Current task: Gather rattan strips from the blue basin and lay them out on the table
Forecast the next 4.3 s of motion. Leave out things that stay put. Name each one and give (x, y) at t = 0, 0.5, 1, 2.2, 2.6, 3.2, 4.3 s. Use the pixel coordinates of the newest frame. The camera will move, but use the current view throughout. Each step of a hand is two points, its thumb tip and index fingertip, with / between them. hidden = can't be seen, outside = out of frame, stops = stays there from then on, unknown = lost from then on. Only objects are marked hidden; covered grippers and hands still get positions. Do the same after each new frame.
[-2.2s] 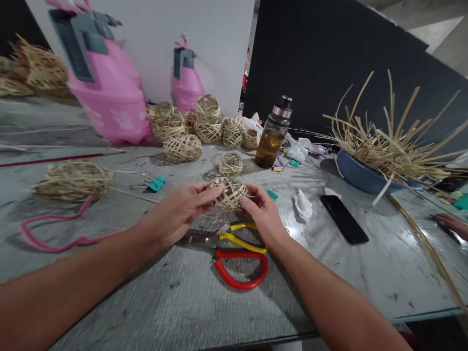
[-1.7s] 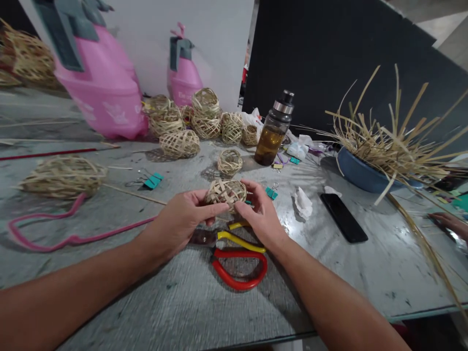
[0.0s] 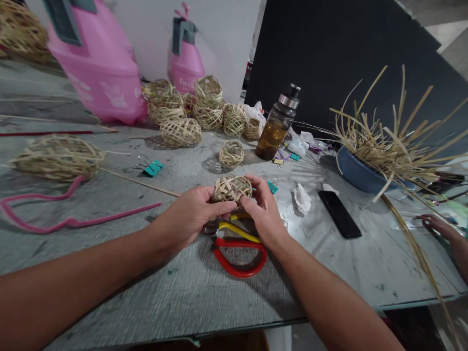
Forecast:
woven rattan ball: (233, 189) (216, 167) hidden (212, 141) (218, 138) hidden (214, 129)
small woven rattan cup: (231, 153) (231, 153) (231, 153) (231, 153) (231, 153) hidden (231, 142)
teal binder clip: (273, 186) (271, 187) (270, 187) (256, 191) (260, 187) hidden (280, 191)
left hand: (243, 207)/(239, 200) (222, 183)/(211, 189) unknown
right hand: (239, 199)/(242, 180) (253, 185)/(255, 168) (274, 188)/(269, 185) (243, 194)/(244, 189) (257, 193)/(250, 176) (244, 188)/(241, 181) (337, 229)/(344, 219)

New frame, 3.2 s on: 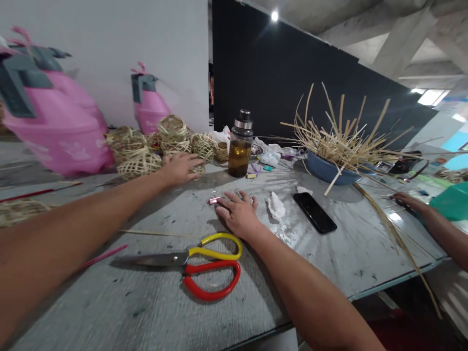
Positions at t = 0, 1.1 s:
right hand: (216, 209)/(214, 202) (317, 226)/(323, 215)

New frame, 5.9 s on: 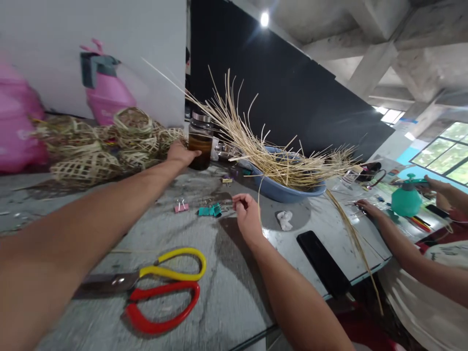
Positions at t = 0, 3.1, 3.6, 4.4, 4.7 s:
bunch of thin rattan strips: hidden hidden (260, 163) (196, 204) (151, 188)
right hand: (237, 204)/(232, 201) (286, 153)/(276, 151) (255, 161)/(246, 157) (224, 213)/(215, 211) (273, 175)/(268, 179)

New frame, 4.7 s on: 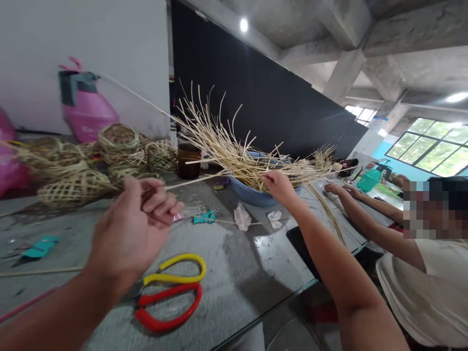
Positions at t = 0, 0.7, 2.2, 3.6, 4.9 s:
bunch of thin rattan strips: (154, 203) (186, 208) (170, 205) (170, 203) (151, 193)
left hand: (156, 175)/(156, 189) (185, 193)/(199, 195) (168, 187)/(180, 194) (177, 190)/(177, 191) (155, 176)/(162, 174)
right hand: (260, 179)/(256, 183) (261, 174)/(253, 172) (255, 172)/(250, 178) (256, 172)/(249, 174) (233, 139)/(225, 133)

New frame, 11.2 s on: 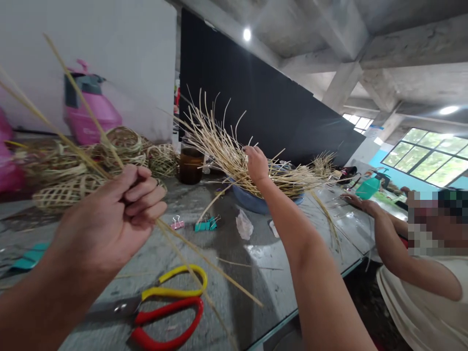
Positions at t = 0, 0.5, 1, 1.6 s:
long rattan strip: (249, 153) (294, 121) (338, 63) hidden
right hand: (248, 154)/(240, 151) (294, 114)/(287, 112) (340, 51)/(321, 55) (256, 146)/(251, 150)

